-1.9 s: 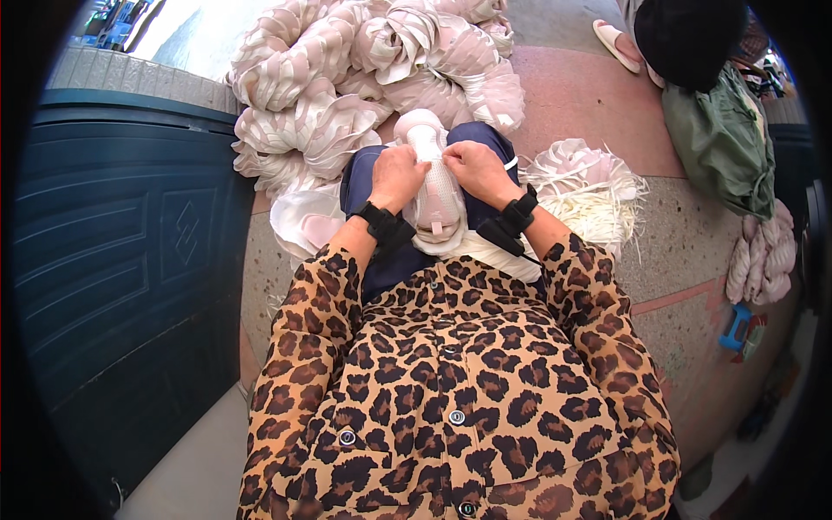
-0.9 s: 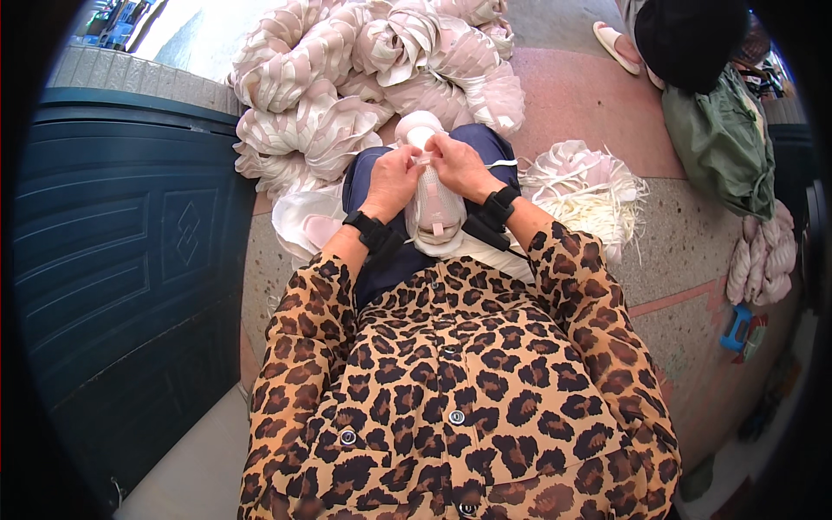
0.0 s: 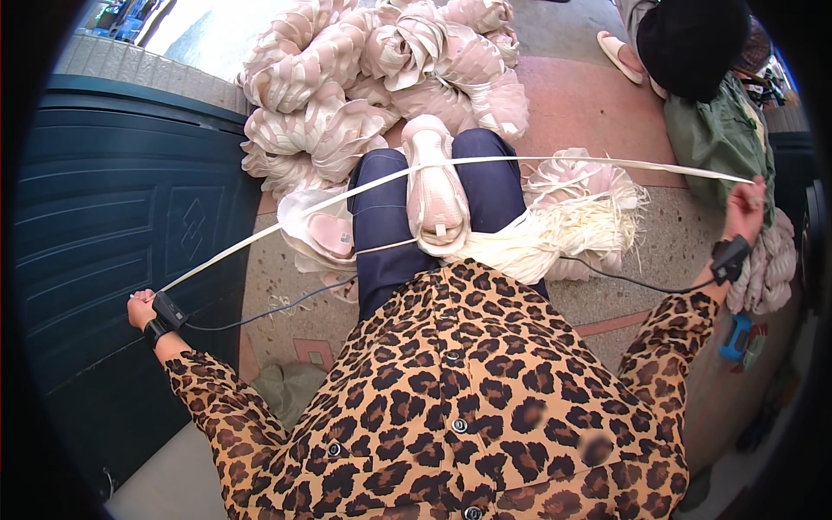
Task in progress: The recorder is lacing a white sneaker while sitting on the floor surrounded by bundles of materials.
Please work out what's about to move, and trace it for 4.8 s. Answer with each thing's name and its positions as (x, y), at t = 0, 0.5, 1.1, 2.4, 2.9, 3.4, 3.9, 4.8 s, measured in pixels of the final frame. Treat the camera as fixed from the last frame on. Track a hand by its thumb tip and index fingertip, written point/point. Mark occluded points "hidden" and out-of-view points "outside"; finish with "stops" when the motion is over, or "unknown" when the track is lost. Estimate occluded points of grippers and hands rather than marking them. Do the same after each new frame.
left hand: (131, 282)/(134, 279) (375, 171)/(377, 172) (405, 175)/(401, 176) (416, 188)/(409, 181) (417, 185)/(416, 174) (447, 177)/(443, 172) (412, 194)/(404, 199) (436, 199)/(439, 186)
right hand: (761, 183)/(760, 177) (505, 159)/(503, 160) (456, 163)/(457, 165) (458, 175)/(460, 167) (456, 171)/(450, 169) (452, 166)/(448, 164) (428, 224)/(440, 220) (458, 201)/(465, 199)

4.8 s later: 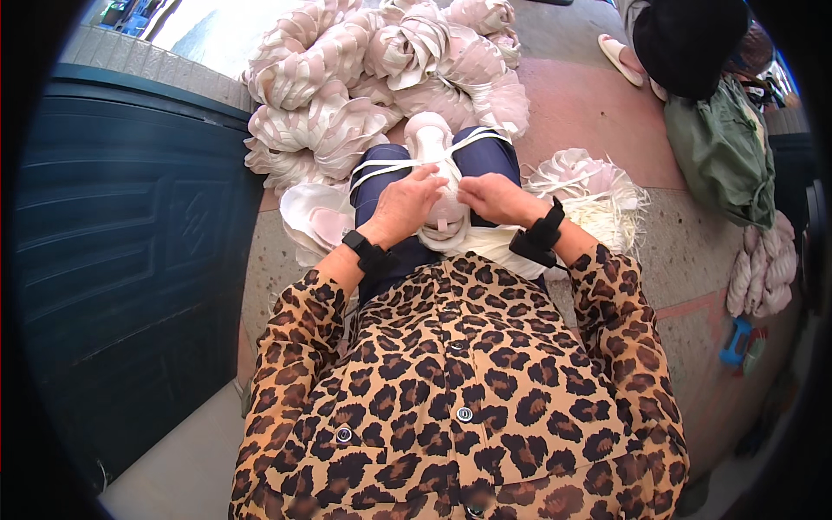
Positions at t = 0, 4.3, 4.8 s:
left hand: (439, 195)/(442, 182) (424, 148)/(414, 140) (419, 158)/(406, 162)

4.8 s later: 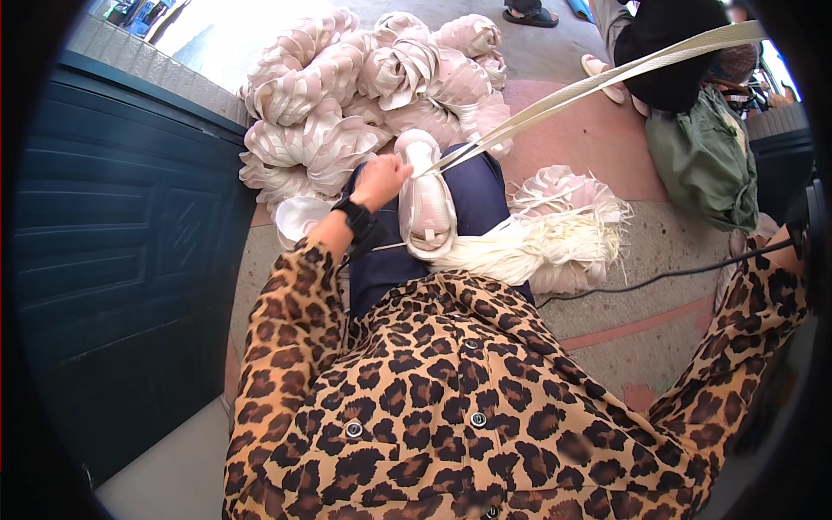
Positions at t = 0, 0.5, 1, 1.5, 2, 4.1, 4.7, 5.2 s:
flat white shoelace: hidden (447, 164) (423, 184) (421, 183) (403, 176) (420, 176) (436, 168) (426, 176)
left hand: (415, 175)/(402, 179) (205, 158)/(203, 171) (353, 180)/(354, 187) (381, 200)/(377, 208) (202, 157)/(215, 154) (403, 190)/(401, 192) (418, 205)/(401, 191) (405, 200)/(403, 190)

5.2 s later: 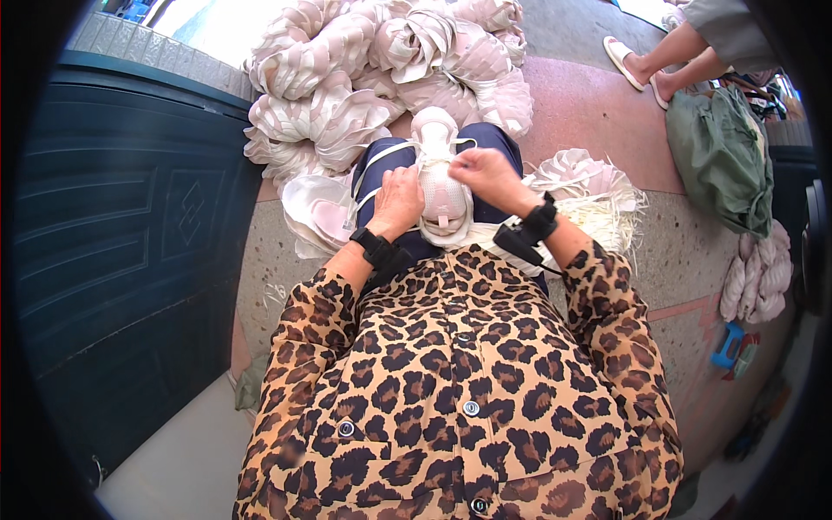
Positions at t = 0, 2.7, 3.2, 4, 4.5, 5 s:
flat white shoelace: (438, 160) (474, 175) (456, 164) (439, 155) (437, 161) (429, 164)
left hand: (417, 183)/(415, 173) (427, 157)/(423, 152) (409, 176)/(409, 172) (190, 117)/(192, 127) (386, 173)/(393, 173) (405, 175)/(404, 182)

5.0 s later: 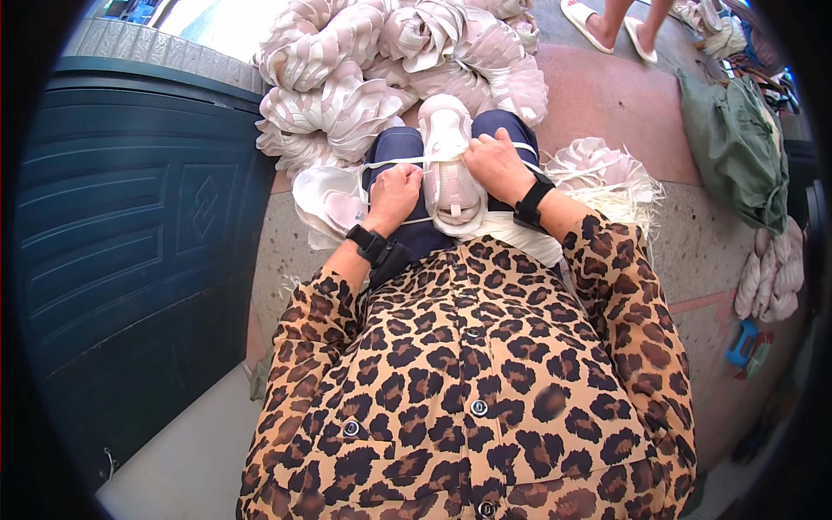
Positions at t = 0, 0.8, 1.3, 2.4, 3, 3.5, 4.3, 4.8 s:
white and pink sneaker: (450, 165) (453, 165) (454, 160) (457, 172) (455, 174) (456, 176) (459, 178) (460, 181)
flat white shoelace: (443, 157) (450, 157) (454, 155) (467, 164) (455, 164) (456, 165) (474, 157) (470, 155)
left hand: (419, 169)/(419, 176) (437, 183)/(428, 177) (438, 183)/(438, 177) (440, 191)/(438, 189) (452, 179)/(450, 182) (450, 178)/(451, 170) (475, 156)/(473, 154) (483, 110)/(485, 115)
right hand: (477, 163)/(476, 162) (485, 170)/(486, 167) (483, 165)/(476, 159) (492, 108)/(497, 111) (480, 175)/(473, 157) (480, 176)/(471, 159) (491, 137)/(488, 134) (475, 173)/(474, 174)

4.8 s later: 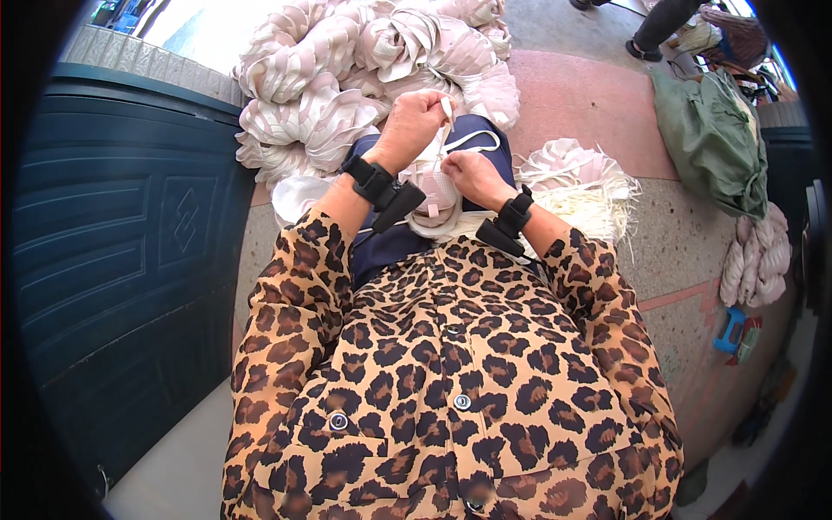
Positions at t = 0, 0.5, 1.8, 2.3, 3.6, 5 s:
flat white shoelace: (441, 151) (439, 152) (425, 163) (428, 166) (428, 168) (418, 174)
left hand: (452, 105)/(454, 111) (425, 160)/(422, 142) (394, 155)/(396, 136) (395, 153)/(400, 146) (408, 197)/(407, 183) (161, 181)/(175, 172)
right hand: (446, 168)/(446, 170) (440, 170)/(438, 166) (498, 136)/(484, 136) (614, 142)/(605, 133) (455, 143)/(454, 144) (451, 164)/(446, 160)

